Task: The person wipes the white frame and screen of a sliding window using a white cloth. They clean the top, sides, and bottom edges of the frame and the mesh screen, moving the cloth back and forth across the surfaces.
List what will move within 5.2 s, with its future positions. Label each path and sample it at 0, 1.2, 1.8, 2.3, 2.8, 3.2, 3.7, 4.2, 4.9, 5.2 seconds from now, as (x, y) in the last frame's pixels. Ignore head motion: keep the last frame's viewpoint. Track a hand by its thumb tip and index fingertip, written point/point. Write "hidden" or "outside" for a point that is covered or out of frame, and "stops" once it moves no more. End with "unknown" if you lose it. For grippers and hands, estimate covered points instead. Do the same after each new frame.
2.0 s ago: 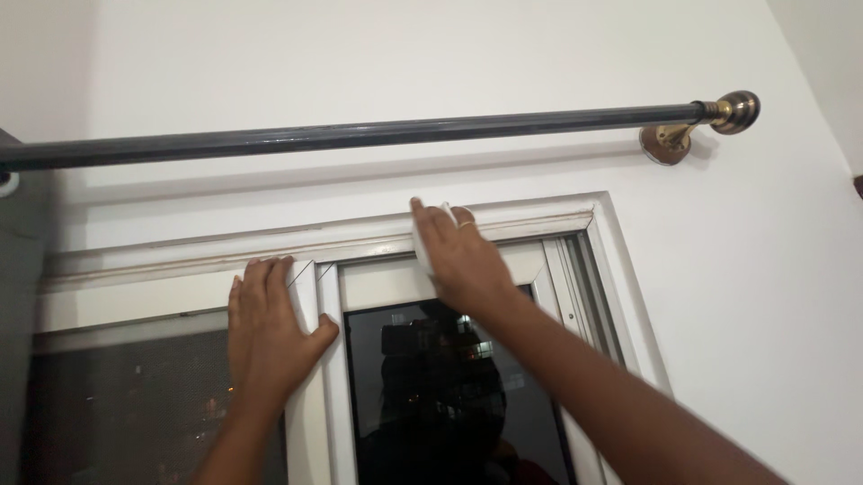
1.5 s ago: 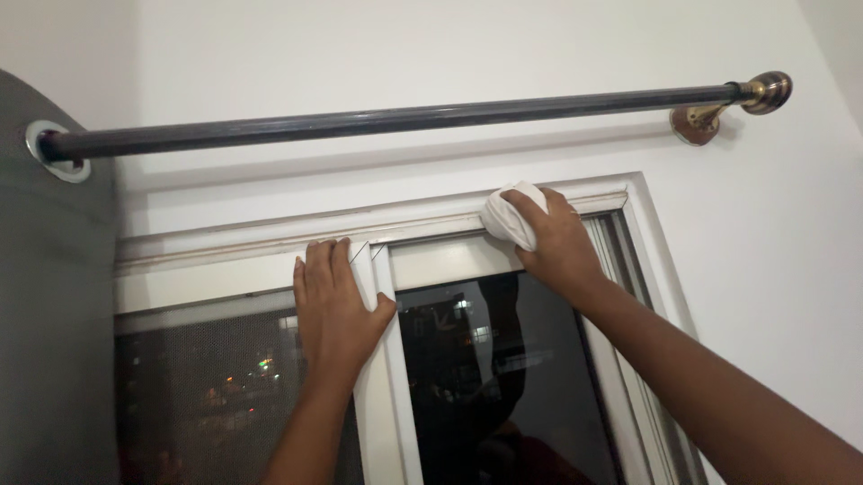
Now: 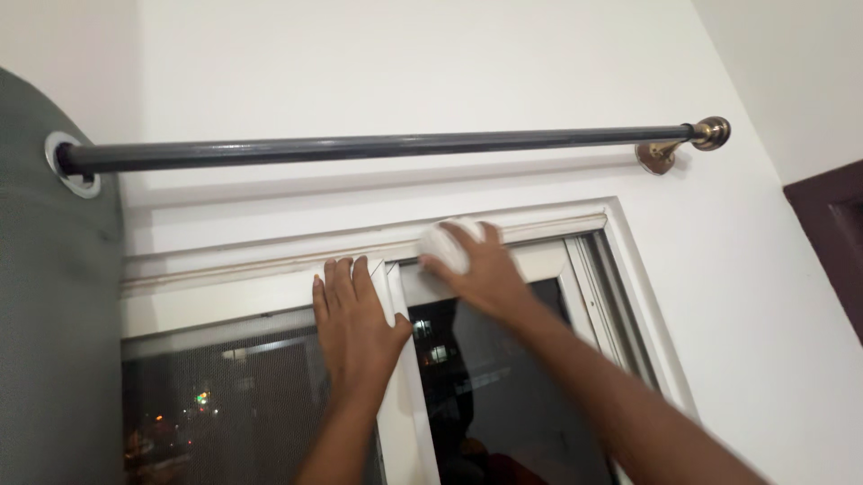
white cloth: (445, 244) (361, 229) (384, 228) (502, 219) (532, 213) (530, 212) (528, 210) (528, 216) (484, 231) (510, 235)
left hand: (398, 318)/(357, 261) (404, 319)/(364, 257) (396, 320)/(358, 253) (392, 319)/(354, 254) (395, 311)/(357, 246) (472, 246)/(466, 233) (472, 250)/(464, 230) (400, 289)/(376, 226) (403, 325)/(357, 260) (405, 330)/(363, 262)
right hand: (422, 263)/(444, 222) (358, 244)/(361, 216) (377, 248)/(379, 223) (496, 237)/(498, 214) (524, 226)/(531, 207) (519, 223)/(526, 203) (518, 222)/(527, 201) (520, 227)/(528, 206) (471, 250)/(476, 223) (500, 251)/(506, 225)

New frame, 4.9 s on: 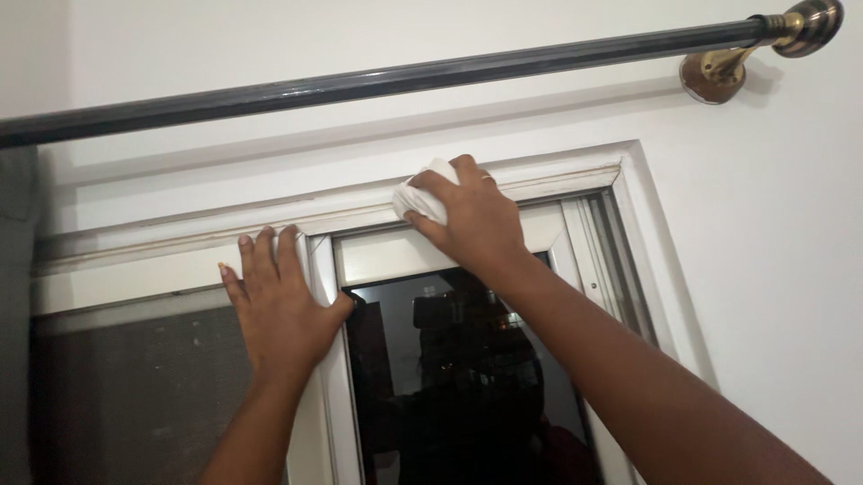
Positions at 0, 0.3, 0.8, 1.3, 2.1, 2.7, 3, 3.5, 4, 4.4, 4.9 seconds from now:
white cloth: (423, 194) (465, 197) (582, 189) (401, 207) (534, 199) (425, 243) (567, 222) (622, 188) (484, 226) (606, 201) (634, 265)
left hand: (345, 304)/(284, 234) (345, 310)/(288, 236) (346, 310)/(291, 238) (353, 312)/(293, 242) (346, 315)/(286, 242) (346, 314)/(286, 240) (346, 316)/(286, 243) (347, 314)/(285, 243) (349, 316)/(288, 245) (353, 320)/(290, 246) (347, 314)/(288, 243)
right hand: (406, 218)/(415, 185) (450, 217)/(463, 185) (560, 197)/(579, 169) (384, 233)/(396, 195) (513, 213)/(530, 176) (415, 259)/(420, 221) (557, 239)/(556, 201) (604, 179)/(604, 171) (473, 227)/(480, 201) (589, 200)/(607, 185) (617, 263)/(639, 247)

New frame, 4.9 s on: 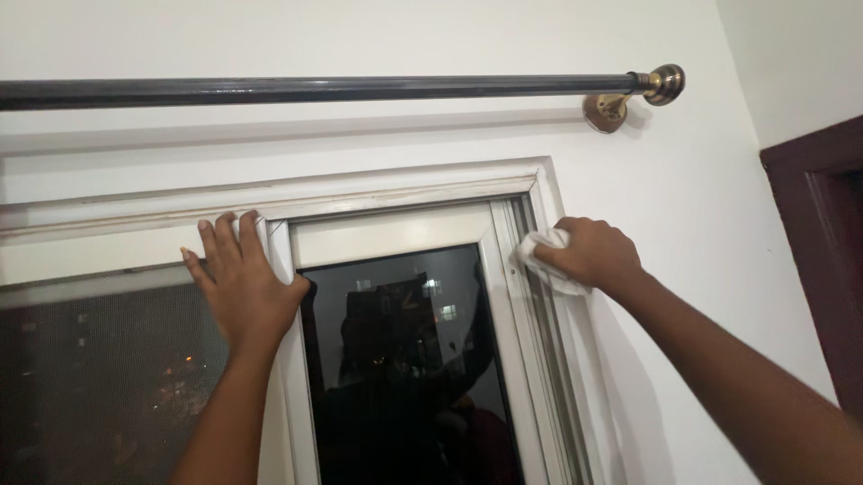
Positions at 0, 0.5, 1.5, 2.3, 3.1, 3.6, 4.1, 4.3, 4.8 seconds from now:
white cloth: (549, 257) (541, 184) (574, 316) (556, 266) (562, 335) (536, 320) (296, 226) (284, 218) (152, 247)
left hand: (300, 288)/(247, 218) (309, 291)/(245, 223) (485, 359)/(462, 302) (470, 366)/(454, 309) (461, 376)/(456, 319) (420, 413)/(426, 362) (176, 357)/(148, 312) (212, 409)/(152, 283) (216, 392)/(157, 289)
right hand: (534, 254)/(554, 243) (524, 203)/(536, 166) (564, 331)/(588, 293) (540, 304)/(533, 250) (547, 381)/(536, 319) (533, 350)/(549, 291) (288, 255)/(295, 207) (279, 250)/(265, 200) (156, 284)/(143, 223)

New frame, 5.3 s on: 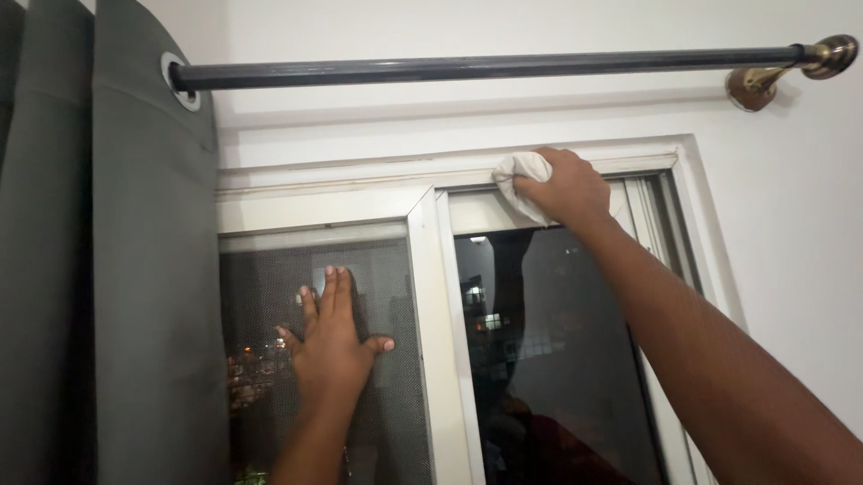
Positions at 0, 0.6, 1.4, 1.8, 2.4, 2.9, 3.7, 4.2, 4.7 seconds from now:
white cloth: (523, 181) (431, 192) (512, 249) (501, 304) (495, 367) (490, 286) (498, 409) (506, 405) (491, 294)
left hand: (392, 346)/(339, 272) (386, 350)/(342, 274) (386, 349)/(344, 284) (424, 349)/(384, 307) (451, 388)/(412, 335) (450, 392)/(414, 339) (447, 392)/(409, 335) (454, 393)/(411, 333) (444, 327)/(403, 276)
right hand: (514, 188)/(533, 161) (426, 196)/(439, 170) (486, 273)/(496, 230) (480, 345)/(473, 299) (490, 437)/(487, 379) (464, 304)/(474, 275) (471, 441)/(476, 399) (485, 454)/(480, 404) (490, 333)/(480, 293)

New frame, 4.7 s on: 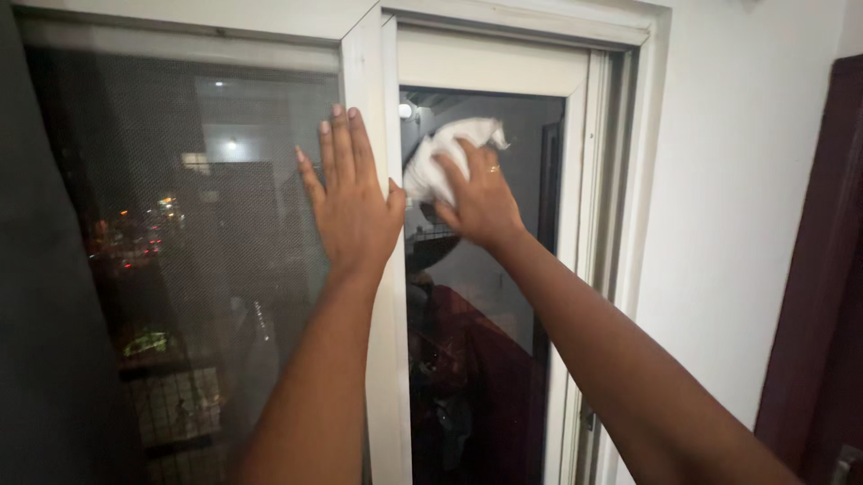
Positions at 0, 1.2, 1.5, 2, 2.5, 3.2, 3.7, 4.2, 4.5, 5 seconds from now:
white cloth: (449, 155) (441, 67) (524, 70) (571, 139) (576, 102) (567, 158) (567, 193) (529, 177) (434, 176) (411, 80)
right hand: (440, 200)/(437, 153) (416, 92)/(438, 52) (510, 92)/(537, 48) (548, 162)/(574, 126) (571, 114)/(603, 76) (560, 164)/(585, 133) (559, 205)/(584, 173) (525, 172)/(557, 149) (430, 214)/(425, 163) (394, 104)/(417, 60)

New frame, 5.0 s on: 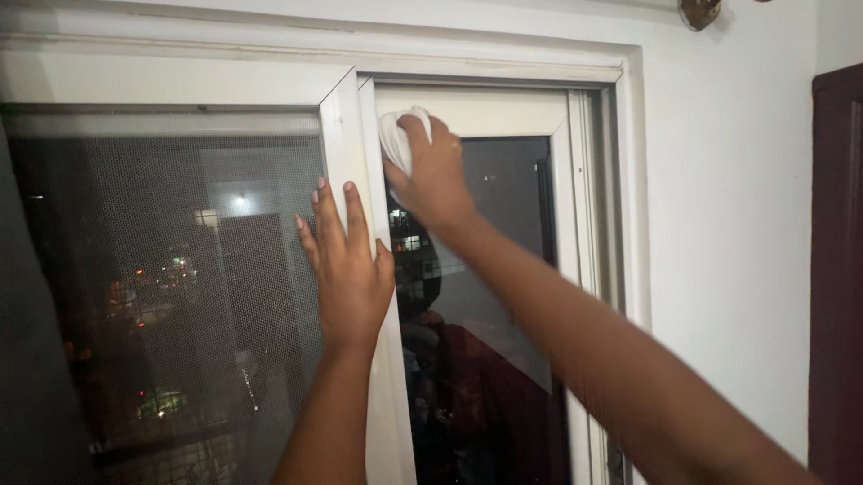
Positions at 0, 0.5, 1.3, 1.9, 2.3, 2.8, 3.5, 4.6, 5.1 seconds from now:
white cloth: (402, 137) (416, 234) (408, 164) (415, 286) (406, 228) (416, 281) (402, 178) (409, 233) (399, 212)
left hand: (379, 242)/(345, 185) (376, 240)/(340, 184) (374, 245)/(346, 193) (378, 254)/(353, 206) (376, 279)/(361, 226) (380, 286)/(354, 229) (375, 289)/(355, 235) (373, 295)/(349, 244) (373, 290)/(350, 243)
right hand: (387, 161)/(405, 120) (419, 274)/(411, 231) (400, 171)/(416, 145) (404, 319)/(407, 278) (401, 253)/(405, 208) (394, 307)/(399, 276) (385, 207)/(386, 170) (406, 251)/(397, 212) (392, 225)/(401, 192)

